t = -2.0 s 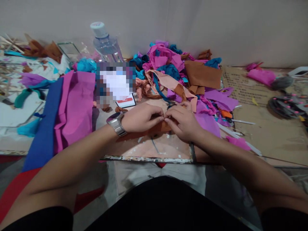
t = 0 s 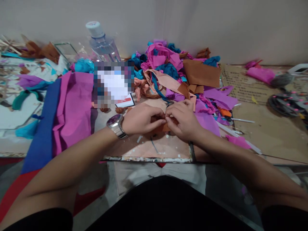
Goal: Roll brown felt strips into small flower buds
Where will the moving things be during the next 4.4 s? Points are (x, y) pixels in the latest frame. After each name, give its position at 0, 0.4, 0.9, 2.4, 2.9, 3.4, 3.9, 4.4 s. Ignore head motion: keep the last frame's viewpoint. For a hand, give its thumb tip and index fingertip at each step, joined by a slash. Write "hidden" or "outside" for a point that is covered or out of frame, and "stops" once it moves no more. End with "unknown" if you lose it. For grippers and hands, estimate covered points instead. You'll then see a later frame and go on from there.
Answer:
long brown felt strip: (163, 128) (163, 127) (163, 126) (164, 123) (159, 133) (159, 135) (161, 130) (160, 123)
left hand: (165, 121)/(162, 121) (161, 122)/(159, 122) (161, 119)/(159, 122) (160, 117)/(162, 115) (156, 128)/(147, 131) (162, 129)/(158, 131) (160, 126)/(154, 130) (152, 124)/(153, 122)
right hand: (167, 117)/(167, 118) (166, 119)/(166, 119) (167, 118)/(168, 119) (170, 117)/(171, 119) (169, 123)/(170, 124) (166, 125)/(167, 126) (165, 124)/(167, 125) (171, 118)/(171, 119)

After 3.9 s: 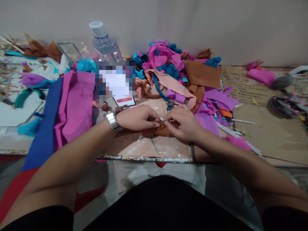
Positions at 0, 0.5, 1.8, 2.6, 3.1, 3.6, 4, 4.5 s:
long brown felt strip: (161, 130) (161, 123) (163, 113) (161, 131) (158, 128) (160, 130) stops
left hand: (161, 126)/(154, 130) (153, 123)/(153, 122) (148, 108)/(159, 99) (162, 125)/(155, 130) (151, 124)/(150, 128) (162, 125)/(154, 129) stops
right hand: (165, 124)/(167, 125) (172, 118)/(172, 119) (177, 110)/(177, 111) (164, 124)/(163, 124) stops

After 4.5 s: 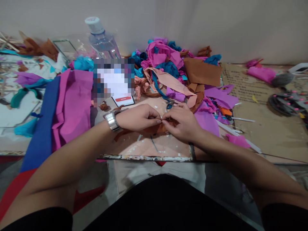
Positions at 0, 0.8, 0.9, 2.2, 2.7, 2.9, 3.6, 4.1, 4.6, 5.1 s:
left hand: (162, 122)/(155, 128) (163, 120)/(157, 127) (163, 120)/(157, 126) (163, 120)/(159, 123) (163, 118)/(160, 122) (163, 120)/(161, 122) (163, 122)/(160, 126) (161, 122)/(155, 126) (157, 126)/(152, 128) (148, 120)/(153, 124)

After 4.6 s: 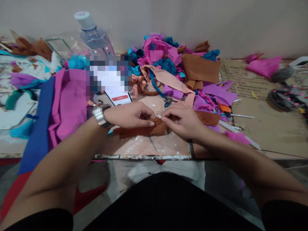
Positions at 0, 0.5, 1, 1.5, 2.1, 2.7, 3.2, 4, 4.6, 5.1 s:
left hand: (154, 124)/(150, 127) (145, 119)/(150, 123) (160, 124)/(150, 128) (157, 124)/(155, 126) (159, 120)/(155, 126) (159, 120)/(154, 124) (160, 118)/(155, 122) (161, 119)/(157, 122) (163, 120)/(158, 123) (160, 119)/(157, 121)

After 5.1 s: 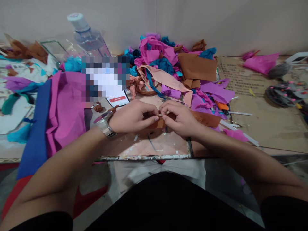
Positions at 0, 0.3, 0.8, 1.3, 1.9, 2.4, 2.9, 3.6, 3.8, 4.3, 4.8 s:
left hand: (158, 119)/(155, 121) (150, 114)/(151, 117) (155, 120)/(151, 122) (156, 121)/(150, 126) (157, 122)/(153, 128) (155, 121)/(156, 127) (158, 118)/(153, 124) (156, 118)/(153, 121) (157, 117)/(154, 121) (158, 118)/(154, 121) (157, 116)/(154, 119)
right hand: (164, 118)/(165, 119) (166, 115)/(166, 117) (165, 116)/(164, 118) (161, 120)/(161, 120) (160, 118)/(159, 118) (161, 119)/(158, 119) (160, 118)/(158, 119) (158, 117)/(159, 118) (158, 118)/(158, 118) (160, 118)/(160, 120) (159, 116)/(160, 117)

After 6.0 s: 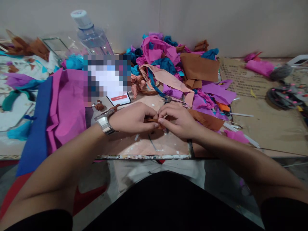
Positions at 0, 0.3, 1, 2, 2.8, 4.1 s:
long brown felt strip: (156, 122) (156, 123) (160, 125) (160, 122) (162, 110) (161, 121)
left hand: (157, 125)/(151, 127) (155, 127)/(149, 127) (159, 121)/(154, 126) (157, 117)/(154, 122) (149, 107)/(151, 108) (161, 115)/(160, 118)
right hand: (160, 120)/(161, 123) (159, 121)/(160, 123) (161, 119)/(162, 121) (165, 116)/(166, 118) (172, 107)/(175, 112) (162, 118)/(163, 118)

